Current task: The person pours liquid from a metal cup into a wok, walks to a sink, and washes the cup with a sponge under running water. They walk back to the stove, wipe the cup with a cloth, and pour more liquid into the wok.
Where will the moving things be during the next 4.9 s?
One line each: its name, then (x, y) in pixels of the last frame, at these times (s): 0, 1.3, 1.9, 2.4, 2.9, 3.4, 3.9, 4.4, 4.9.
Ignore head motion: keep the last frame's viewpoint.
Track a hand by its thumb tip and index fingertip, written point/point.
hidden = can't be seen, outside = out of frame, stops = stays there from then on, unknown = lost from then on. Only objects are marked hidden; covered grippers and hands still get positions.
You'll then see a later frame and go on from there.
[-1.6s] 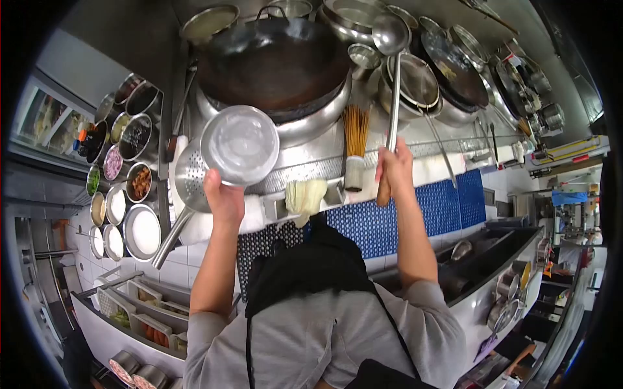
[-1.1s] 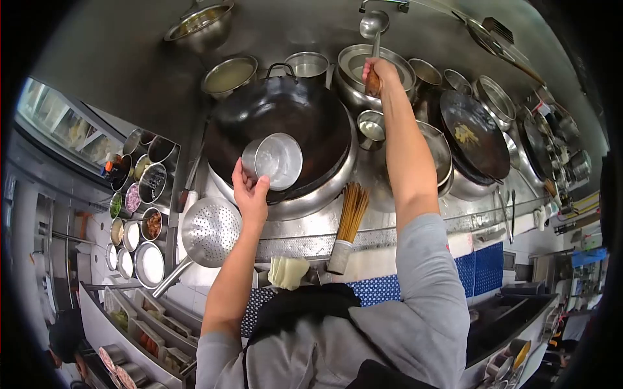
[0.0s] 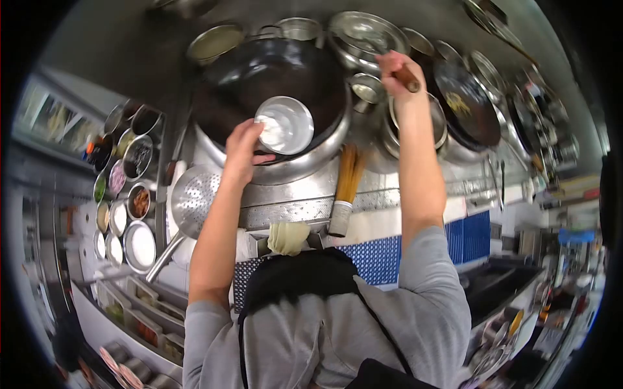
small steel cup: (283, 125) (267, 110) (272, 93) (259, 100) (259, 100) (259, 100) (259, 100) (268, 95) (261, 93)
long steel ladle with wooden handle: (389, 54) (341, 150) (380, 114) (389, 59) (360, 86) (337, 96) (385, 56) (367, 77) (317, 125)
left hand: (259, 124)/(255, 122) (270, 115)/(248, 86) (268, 104)/(256, 93) (287, 168)/(279, 154) (283, 160)/(276, 154) (281, 156)/(276, 146) (282, 161)/(275, 139) (259, 103)/(266, 105) (271, 104)/(271, 108)
right hand: (400, 54)/(399, 58) (336, 210)/(345, 185) (375, 164)/(386, 140) (387, 54)/(389, 56) (394, 85)/(367, 82) (349, 136)/(350, 114) (381, 65)/(381, 68) (401, 80)/(377, 80) (336, 165)/(332, 153)

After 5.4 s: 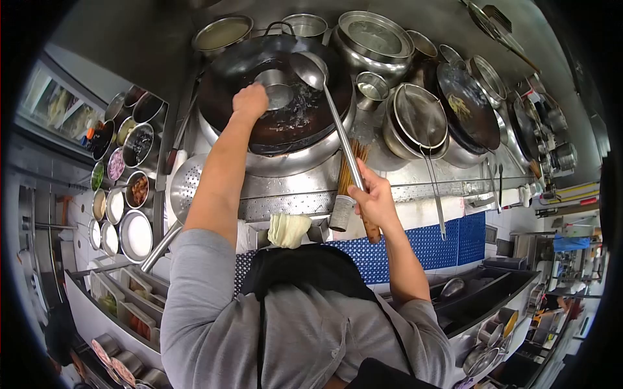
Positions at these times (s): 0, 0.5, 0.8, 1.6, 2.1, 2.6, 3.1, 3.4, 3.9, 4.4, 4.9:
small steel cup: (274, 90) (272, 91) (268, 89) (265, 82) (267, 88) (264, 96) (244, 99) (250, 92) (262, 97) (270, 85) (274, 84)
long steel ladle with wooden handle: (339, 126) (394, 75) (396, 58) (333, 110) (361, 153) (376, 192) (357, 210) stops
left hand: (260, 101)/(261, 83) (268, 100)/(273, 74) (260, 110)/(261, 79) (277, 102)/(278, 76) (251, 86)/(253, 82) (250, 105)/(251, 95) (287, 150)/(277, 152) stops
right hand: (350, 189)/(356, 162) (392, 114)/(399, 99) (393, 69)/(392, 69) (366, 131)/(350, 127) (365, 216)/(375, 188) (368, 241)/(382, 222) (332, 167)/(337, 168) (264, 107)/(261, 99) (282, 94)/(278, 83) (289, 82)/(292, 82) (283, 79)/(283, 72)

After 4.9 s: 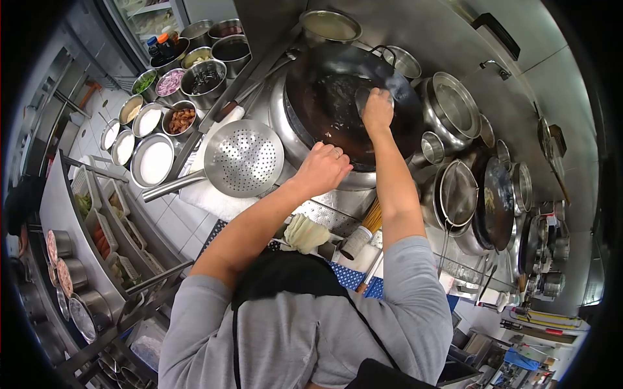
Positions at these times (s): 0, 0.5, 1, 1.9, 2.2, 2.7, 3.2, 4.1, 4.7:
small steel cup: (365, 102) (359, 102) (358, 107) (350, 106) (352, 104) (354, 109) (356, 109) (378, 115) (360, 130)
left hand: (349, 168)/(341, 167) (349, 168)/(341, 166) (350, 168)/(342, 166) (350, 169)/(341, 167) (349, 169)/(341, 166) (350, 169)/(341, 165) (349, 168)/(342, 166) (325, 166)/(326, 149) (200, 208)/(200, 200)
right hand: (372, 101)/(376, 96) (369, 108)/(377, 105) (367, 115)/(375, 108) (361, 110)/(367, 104) (361, 113)/(373, 107) (368, 116)/(377, 115) (354, 125)/(352, 124) (398, 123)/(394, 116) (386, 128)/(378, 123)

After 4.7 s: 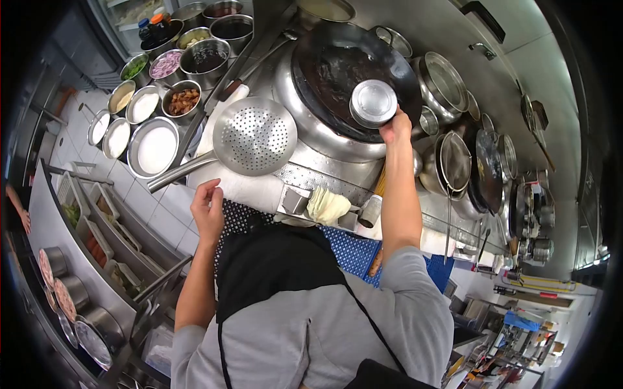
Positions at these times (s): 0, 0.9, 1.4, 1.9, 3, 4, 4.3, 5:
small steel cup: (374, 103) (195, 157) (75, 227) (65, 184) (71, 125) (42, 148) (42, 155) hidden
left hand: (219, 190)/(218, 182) (174, 240)/(175, 230) (76, 238)/(80, 227) (60, 195)/(65, 190) (66, 127)/(71, 129) (38, 149)/(40, 157) (37, 160)/(43, 162) unknown
right hand: (395, 102)/(386, 97) (205, 144)/(211, 142) (86, 248)/(82, 242) (59, 137)/(58, 135) (104, 102)/(107, 105) (57, 93)/(59, 92) (60, 100)/(63, 99) unknown

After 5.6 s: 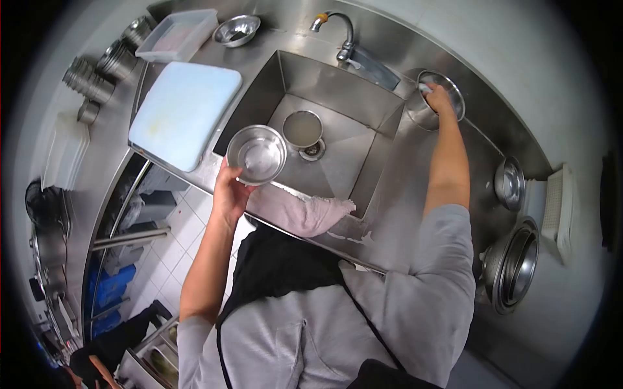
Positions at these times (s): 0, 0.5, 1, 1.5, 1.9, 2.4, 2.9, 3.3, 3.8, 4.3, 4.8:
small steel cup: (256, 155) (288, 125) (278, 137) (285, 124) (298, 117) (281, 109) (295, 119) (299, 116) (289, 115) (303, 121) (314, 128)
green scouring sponge: (425, 88) (370, 94) (283, 139) (278, 137) (273, 134) (267, 132) (271, 135) (275, 139) (280, 143) (297, 150) (315, 157)
left hand: (240, 167)/(240, 147) (271, 127)/(269, 109) (272, 139)/(262, 122) (266, 102)/(275, 106) (272, 104)/(291, 105) (254, 105)/(277, 101) (282, 109)/(289, 108) (276, 106)/(287, 107) (260, 109)/(289, 106) (296, 108)/(288, 110) (301, 125)/(303, 123)
right hand: (427, 93)/(424, 84) (385, 91)/(384, 88) (288, 154)/(280, 143) (281, 146)/(271, 130) (282, 136)/(279, 123) (273, 138)/(269, 119) (290, 137)/(282, 121) (286, 132)/(285, 113) (278, 130)/(274, 115) (295, 134)/(296, 112) (312, 138)/(310, 121)

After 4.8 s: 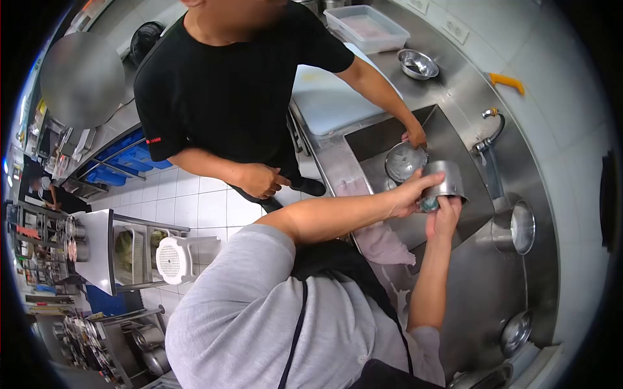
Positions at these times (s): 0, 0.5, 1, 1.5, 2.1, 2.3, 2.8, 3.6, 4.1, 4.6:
small steel cup: (443, 183) (450, 189) (454, 189) (444, 188) (382, 215) (321, 251) (211, 271) (183, 292) (180, 296) (178, 297)
green scouring sponge: (429, 203) (434, 205) (439, 206) (452, 214) (390, 241) (333, 269) (215, 278) (195, 309) (189, 309) (183, 309)
left hand: (442, 174)/(434, 173) (451, 169)/(449, 177) (446, 165)/(446, 179) (448, 188)/(441, 170) (364, 196)/(386, 206) (302, 243)/(320, 218) (196, 279)/(203, 254) (167, 302)/(178, 283) (165, 301)/(179, 286) (165, 307)/(175, 289)
right hand: (439, 189)/(444, 175) (437, 193)/(441, 179) (427, 200)/(443, 189) (441, 203)/(433, 188) (363, 240)/(369, 219) (308, 274)/(309, 253) (212, 297)/(205, 284) (198, 315)/(181, 307) (203, 308)/(189, 298) (186, 322)/(175, 311)

